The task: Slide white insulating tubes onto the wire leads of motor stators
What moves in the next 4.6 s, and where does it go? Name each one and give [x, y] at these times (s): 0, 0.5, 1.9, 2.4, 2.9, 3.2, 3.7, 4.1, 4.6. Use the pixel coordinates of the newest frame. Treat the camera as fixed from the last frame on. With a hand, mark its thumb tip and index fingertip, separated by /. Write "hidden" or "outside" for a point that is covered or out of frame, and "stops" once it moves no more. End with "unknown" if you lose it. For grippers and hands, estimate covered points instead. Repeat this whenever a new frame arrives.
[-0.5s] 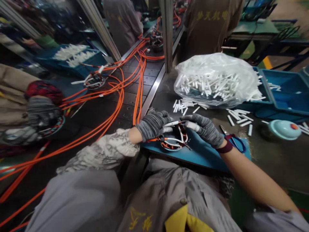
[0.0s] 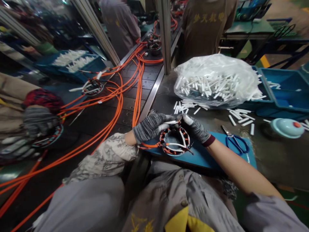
motor stator with orange cable: [175, 139] [181, 145] hidden [183, 144] [181, 147] [177, 148] [184, 143] [182, 133] [185, 133]
left hand: [168, 125]/[174, 119] [168, 130]/[169, 128] unknown
right hand: [183, 116]/[178, 122] [178, 132]/[179, 133] unknown

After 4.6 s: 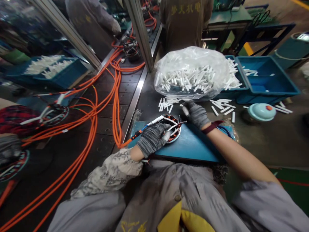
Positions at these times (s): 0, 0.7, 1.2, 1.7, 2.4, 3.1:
white insulating tube: [182, 106] [180, 127] [184, 123] [183, 121] [184, 119] [184, 118]
left hand: [168, 131]/[170, 126] [169, 132]/[173, 129] [166, 164]/[170, 148] [166, 146]/[169, 143] [176, 163]/[177, 142] [175, 148]/[175, 146]
right hand: [183, 107]/[183, 105] [179, 127]/[175, 125] [190, 109]/[187, 106] [186, 103]/[187, 100] [208, 110]/[211, 108] [197, 141]/[195, 137]

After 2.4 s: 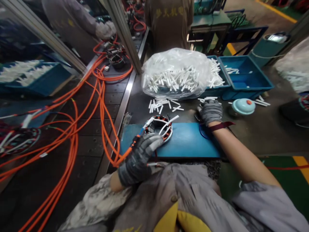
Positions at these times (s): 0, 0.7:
left hand: [166, 163]/[166, 143] [165, 149]/[165, 147]
right hand: [196, 108]/[199, 106] [185, 140]/[183, 136]

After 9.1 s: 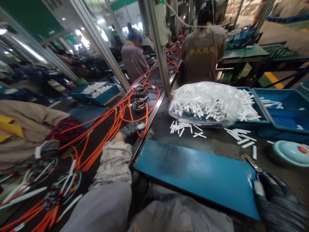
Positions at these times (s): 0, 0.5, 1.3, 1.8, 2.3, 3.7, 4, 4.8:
motor stator with orange cable and green wire: [139, 106] [149, 122] [171, 157] [195, 172] [198, 162] [193, 167] stops
blue-handled scissors: [256, 169] [256, 169] [259, 171] [271, 183] stops
right hand: [257, 181]/[260, 173] [257, 181]/[256, 171] [253, 179]/[258, 173] [185, 188]/[186, 174] [192, 172]/[195, 153] [194, 171]/[191, 160] [197, 160]/[193, 157] [192, 163]/[189, 158]

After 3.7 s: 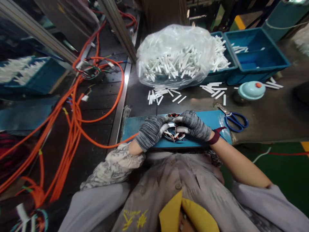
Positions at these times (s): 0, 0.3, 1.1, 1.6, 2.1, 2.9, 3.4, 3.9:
motor stator with orange cable and green wire: [174, 128] [175, 130] [173, 130] [175, 129] [161, 127] [160, 129] [160, 129] [163, 129]
white insulating tube: [182, 100] [182, 100] [182, 100] [182, 100] [177, 98] [172, 134] [171, 139] [176, 140]
left hand: [167, 123]/[169, 120] [174, 123]/[173, 117] [170, 126]/[163, 127] [175, 135]/[173, 119] [168, 144]/[167, 128] [160, 142]/[162, 135] [167, 145]/[162, 132] [168, 140]/[167, 135]
right hand: [175, 131]/[171, 123] [176, 120]/[173, 119] [172, 125]/[169, 122] [185, 132]/[187, 125] [178, 101]/[177, 103] [176, 138]/[170, 135] [168, 137]/[170, 142] [177, 141]/[175, 140]

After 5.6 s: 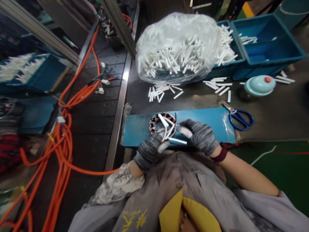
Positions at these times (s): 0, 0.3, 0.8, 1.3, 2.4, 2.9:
handful of white insulating tubes: hidden hidden hidden [224, 40] hidden [198, 103]
left hand: [165, 141]/[168, 133] [160, 141]/[162, 133] [162, 139]/[167, 135] [162, 135]/[164, 132] [161, 137]/[167, 134] [164, 136]/[166, 132]

